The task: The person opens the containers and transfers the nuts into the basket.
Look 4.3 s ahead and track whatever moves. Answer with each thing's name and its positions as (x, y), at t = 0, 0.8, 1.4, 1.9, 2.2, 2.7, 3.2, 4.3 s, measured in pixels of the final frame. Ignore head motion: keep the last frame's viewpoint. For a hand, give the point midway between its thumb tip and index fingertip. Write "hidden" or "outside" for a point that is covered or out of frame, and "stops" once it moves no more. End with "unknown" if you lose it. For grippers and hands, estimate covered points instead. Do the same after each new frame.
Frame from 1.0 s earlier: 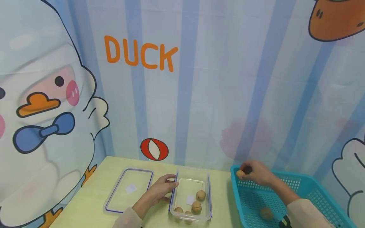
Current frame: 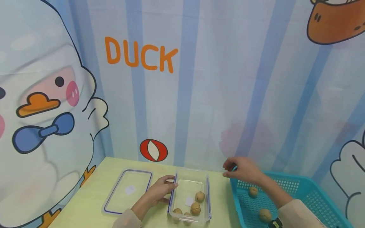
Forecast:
walnut: (200, 197) (200, 197) (199, 197) (198, 198) (198, 197) (191, 189) (210, 171) (241, 174)
right hand: (219, 168) (189, 179) (194, 188) (196, 189) (196, 190) (189, 182) (205, 167) (234, 168)

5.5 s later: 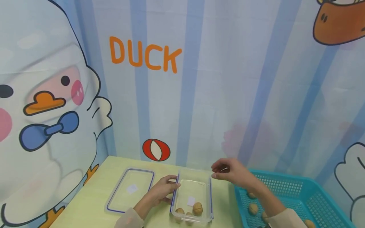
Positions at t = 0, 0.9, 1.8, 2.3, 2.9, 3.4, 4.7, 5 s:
walnut: (197, 208) (197, 208) (197, 208) (197, 209) (196, 211) (197, 210) (221, 189) (241, 179)
right hand: (209, 168) (194, 196) (194, 201) (194, 203) (195, 205) (195, 206) (216, 184) (234, 175)

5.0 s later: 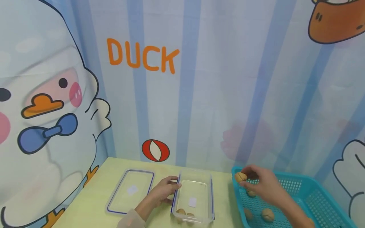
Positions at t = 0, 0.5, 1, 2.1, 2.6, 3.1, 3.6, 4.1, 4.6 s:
walnut: (241, 178) (245, 182) (244, 186) (249, 197) stops
walnut: (181, 214) (181, 214) (181, 214) (181, 214) (181, 211) (181, 212) (181, 211) (182, 207) (188, 195)
right hand: (234, 174) (239, 178) (238, 182) (186, 194) (179, 201) (180, 204) (179, 204) (181, 199) (187, 188)

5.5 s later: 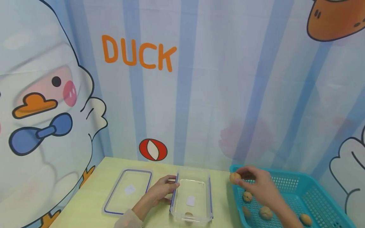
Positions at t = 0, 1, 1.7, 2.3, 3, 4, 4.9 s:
walnut: (235, 178) (241, 186) (241, 187) (241, 195) stops
walnut: (189, 217) (189, 217) (189, 217) (189, 217) (189, 217) (188, 215) (188, 205)
right hand: (230, 171) (236, 179) (235, 179) (232, 173) (189, 197) (185, 205) (184, 197)

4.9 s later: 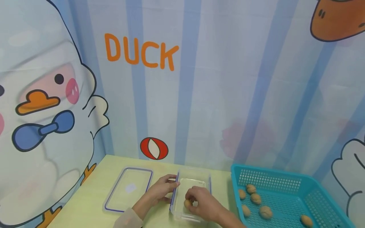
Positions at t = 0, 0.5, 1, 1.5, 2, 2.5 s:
walnut: (188, 204) (206, 192) (236, 180) (250, 183) (250, 188) (250, 189)
right hand: (185, 195) (201, 185) (229, 173) (242, 176) (243, 181) (242, 183)

